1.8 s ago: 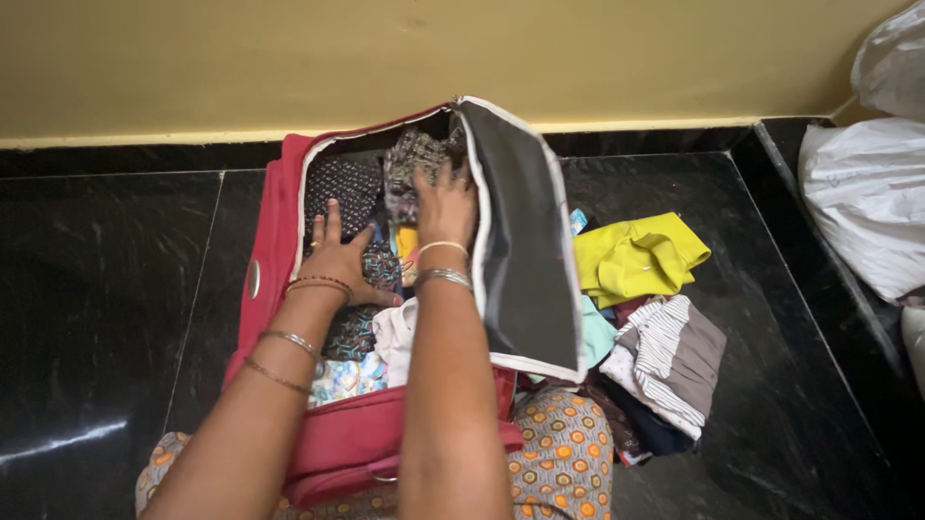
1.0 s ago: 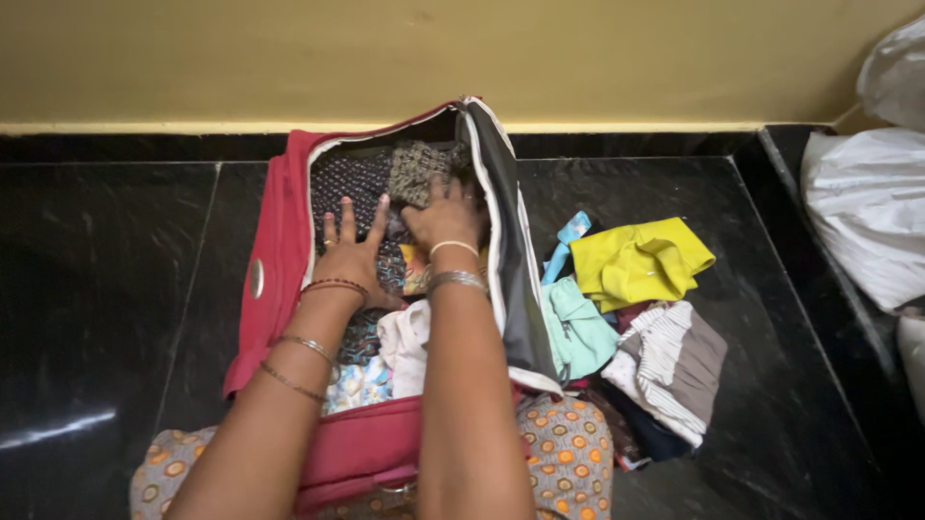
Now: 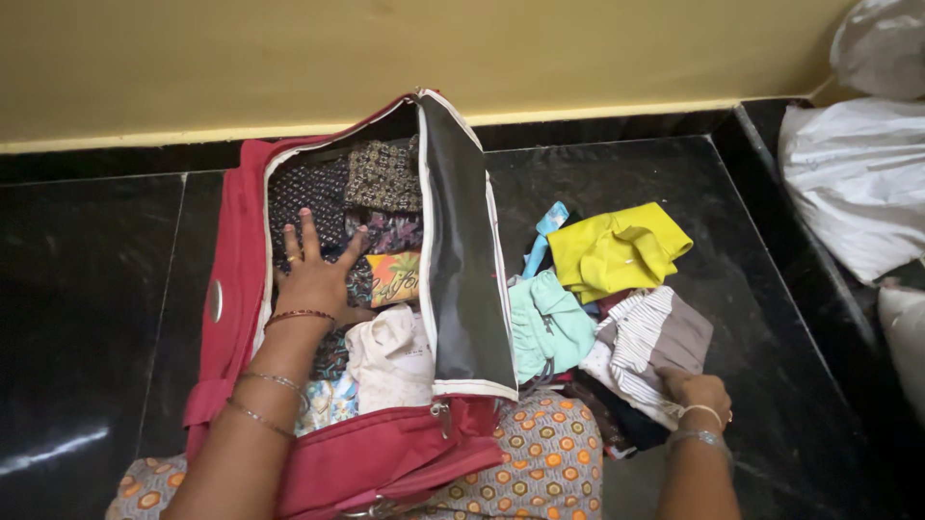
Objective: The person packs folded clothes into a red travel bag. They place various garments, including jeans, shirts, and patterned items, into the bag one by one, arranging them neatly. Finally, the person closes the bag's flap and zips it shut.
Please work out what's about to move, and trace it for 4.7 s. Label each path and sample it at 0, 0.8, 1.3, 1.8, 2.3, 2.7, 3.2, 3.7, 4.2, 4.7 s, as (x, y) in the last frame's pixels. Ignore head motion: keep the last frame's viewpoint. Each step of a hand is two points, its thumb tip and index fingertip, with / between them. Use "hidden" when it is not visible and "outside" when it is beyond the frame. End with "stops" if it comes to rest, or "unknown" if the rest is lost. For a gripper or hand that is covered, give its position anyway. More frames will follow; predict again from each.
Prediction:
red travel bag: (354, 325) (354, 325) (350, 325) (329, 326) stops
grey garment with striped panel: (653, 344) (656, 332) (536, 81) (274, 195) (303, 197) (294, 209) (291, 223) (263, 189) stops
white dotted shirt: (614, 380) (614, 380) (614, 380) (614, 380) (614, 380) (614, 380) (614, 380) (648, 358) (687, 332) (334, 47)
left hand: (372, 326)/(365, 229) (370, 326)/(362, 229) (295, 174)/(278, 157) (186, 148)/(243, 148) (253, 153)/(255, 155) (270, 179)/(297, 187) (334, 218)/(339, 188) (359, 248)/(330, 205) (363, 223)/(343, 188) (200, 125)/(344, 96)
right hand: (659, 370)/(696, 388) (676, 347)/(688, 362) (606, 107)/(627, 84) (326, 230)/(365, 194) (279, 222)/(290, 200) (292, 210)/(296, 178) (375, 185)/(363, 174) (608, 400)/(629, 349) (717, 300)/(709, 317) (432, 202)/(397, 120)

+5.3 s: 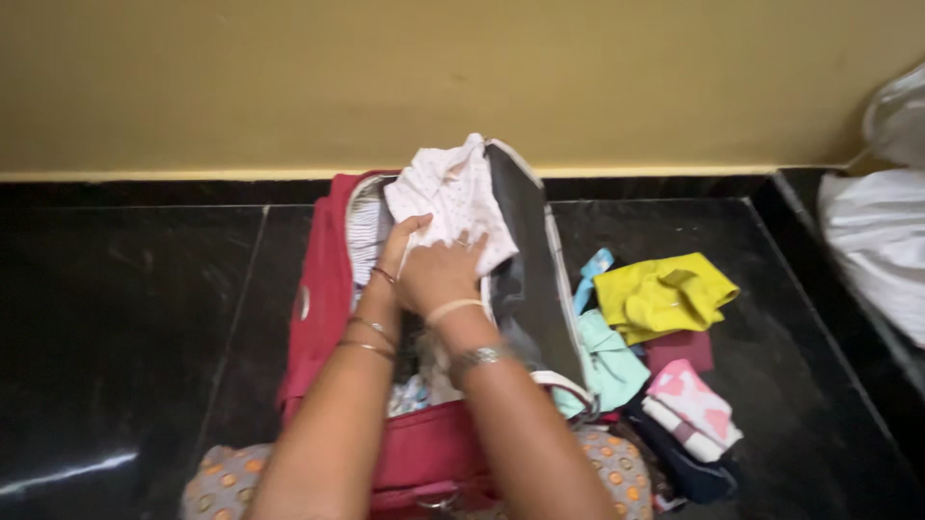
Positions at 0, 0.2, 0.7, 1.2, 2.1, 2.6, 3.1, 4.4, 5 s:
white dotted shirt: (451, 207) (447, 218) (448, 241) (451, 248) stops
pink and white folded cloth: (689, 410) (689, 410) (689, 410) (689, 410) (689, 410) (694, 408) (529, 173) (372, 379) (372, 379)
navy shorts and brown garment bundle: (685, 467) (685, 467) (685, 467) (685, 467) (685, 467) (685, 467) (685, 467) (685, 467) (684, 444)
left hand: (427, 221)/(454, 240) (412, 232)/(412, 228) (423, 256)/(420, 229) (426, 268)/(418, 228) (460, 335)/(430, 251) (435, 351)/(435, 264) (367, 292)/(373, 230) (435, 274)/(420, 259) (445, 350)/(435, 278)
right hand: (406, 272)/(425, 232) (402, 231)/(418, 212) (446, 250)/(484, 228) (448, 249)/(475, 221) (669, 302)/(670, 300) (693, 428)/(715, 423) (548, 203)/(555, 192) (459, 292)/(453, 266) (645, 462)/(690, 426)

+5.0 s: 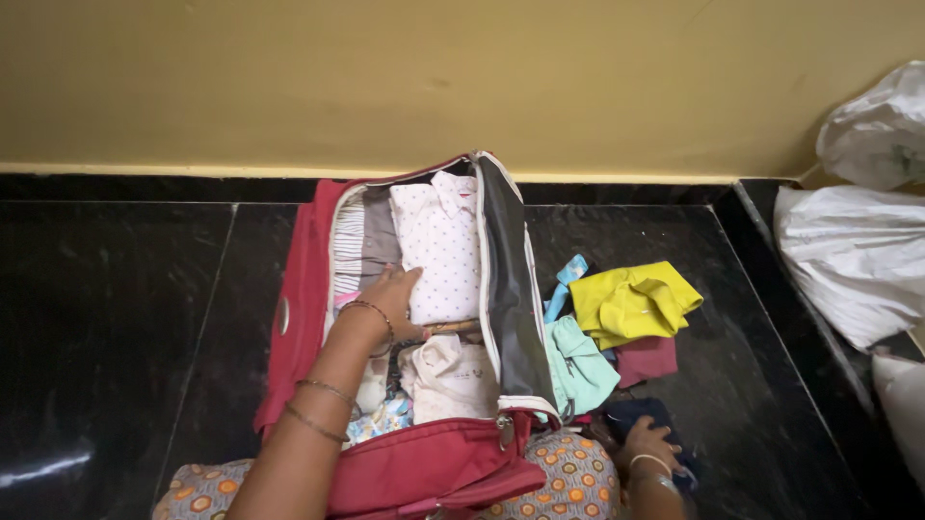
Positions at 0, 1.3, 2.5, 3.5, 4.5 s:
red travel bag: (408, 350) (408, 350) (400, 330) stops
navy shorts and brown garment bundle: (645, 433) (717, 377) (362, 263) (366, 373) (376, 363)
left hand: (425, 341)/(417, 269) (418, 343)/(417, 265) (314, 298)/(322, 254) (285, 313)/(313, 257) (382, 273)/(373, 244)
right hand: (608, 450)/(651, 417) (745, 385)/(746, 357) (388, 313)/(396, 245) (322, 409)/(311, 377) (308, 403)/(300, 384)

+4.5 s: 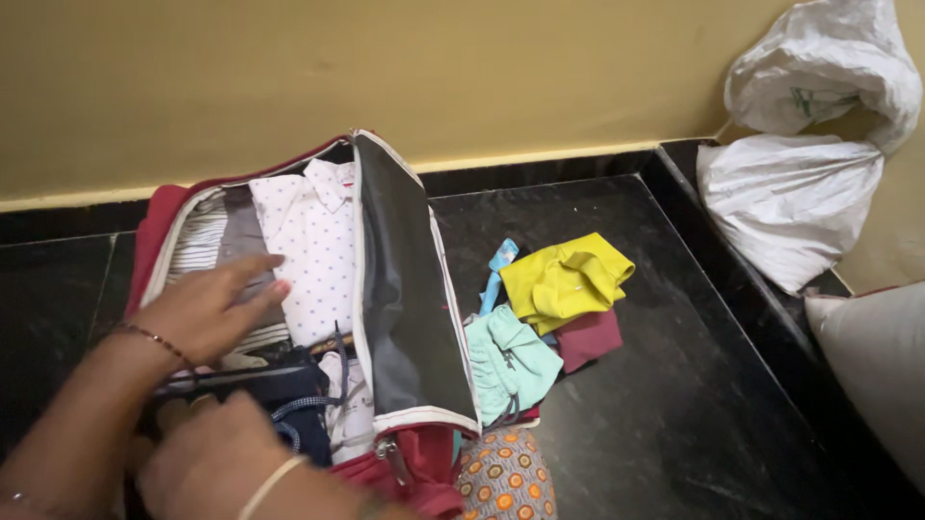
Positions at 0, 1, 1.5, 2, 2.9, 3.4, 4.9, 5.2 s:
navy shorts and brown garment bundle: (267, 407) (228, 453) stops
mint green shorts: (510, 364) (520, 345) (528, 302) (264, 301) (310, 393) (353, 391) (190, 449) (190, 449)
dark grey folded garment: hidden hidden (502, 386) (502, 386) (518, 359) (522, 353) (252, 193) (199, 337)
left hand: (269, 298)/(261, 265) (312, 354)/(301, 306) (296, 305)/(295, 288) (230, 269)/(255, 251) (349, 395)/(387, 353) (378, 429)/(397, 362) (223, 318)/(212, 284) (153, 307)/(156, 264)
right hand: (168, 478)/(161, 454) (490, 369)/(490, 353) (559, 296)/(557, 285) (287, 356)/(285, 344) (370, 384)/(361, 392) (525, 354)/(540, 351) (324, 215)/(371, 151) (232, 339)/(275, 293)

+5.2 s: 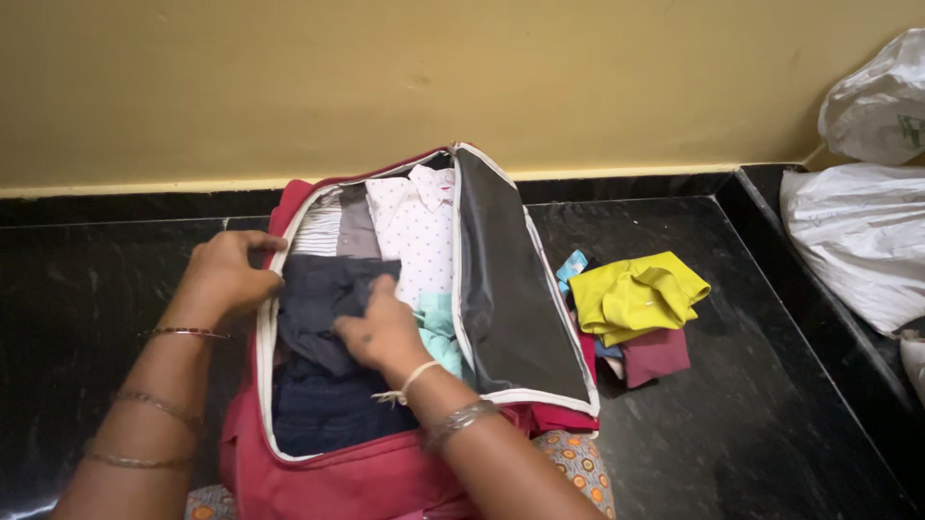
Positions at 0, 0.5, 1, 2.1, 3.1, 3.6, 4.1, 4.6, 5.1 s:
dark grey folded garment: (332, 306) (353, 297) (352, 315) stops
magenta folded garment: (575, 383) (575, 383) (575, 383) (653, 192) (416, 299) (430, 285) (441, 288) stops
green and white striped knit shirt: hidden hidden hidden (579, 367) (579, 367) (579, 367) (579, 367) (578, 362) (654, 348)
left hand: (276, 280)/(278, 243) (319, 290)/(327, 250) (432, 306)/(411, 253) (420, 275)/(402, 254) (410, 282)/(371, 215) (461, 332)/(460, 277) (450, 337)/(454, 285) stops
right hand: (344, 314)/(380, 278) (321, 350)/(312, 318) (532, 251)/(532, 249) (616, 208)/(637, 176) (470, 328)/(466, 265) (470, 320)/(474, 270) (542, 356)/(560, 353) (533, 389)/(533, 395) (558, 357)/(557, 354)

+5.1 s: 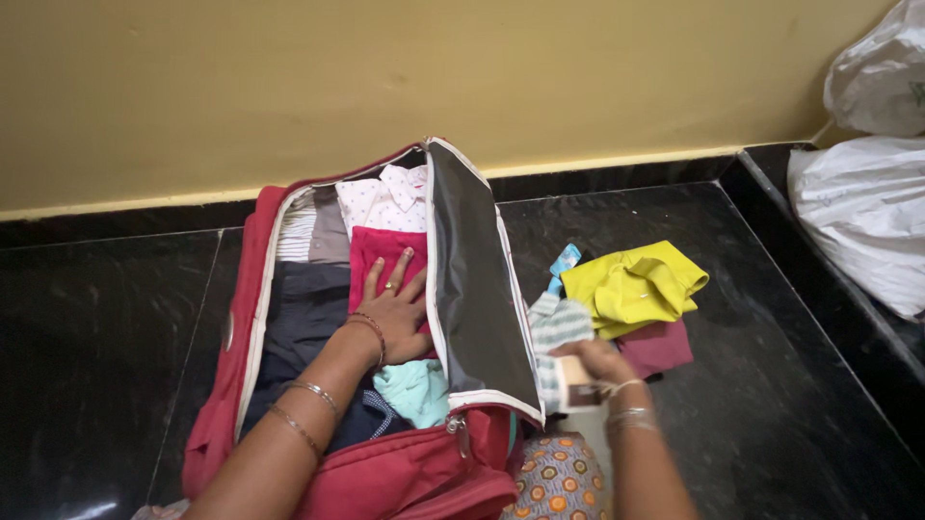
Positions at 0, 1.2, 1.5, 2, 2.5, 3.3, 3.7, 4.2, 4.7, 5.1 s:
red travel bag: (361, 354) (361, 354) (361, 354) (361, 354) (364, 365) (360, 358) (357, 358) (345, 353) (373, 342) (389, 354)
green and white striped knit shirt: (559, 344) (249, 197) (273, 203) (275, 191) (298, 191) (301, 239) (297, 252) (302, 248) (318, 240) (322, 239)
left hand: (431, 336)/(442, 286) (234, 194)/(267, 166) (217, 181)/(251, 155) (219, 170)/(259, 147) (263, 203)/(267, 172) (245, 246)/(235, 235) (239, 244)/(248, 222) (237, 248)/(252, 215) (272, 253)/(274, 210) (294, 258)/(303, 222)
right hand: (554, 353)/(555, 350) (294, 176)/(280, 187) (307, 189)/(307, 193) (313, 174)/(310, 164) (327, 163)/(331, 149) (255, 239)/(251, 189) (269, 262)/(284, 244) (264, 253)/(291, 227) (310, 239)/(346, 183) (374, 257)/(417, 221)

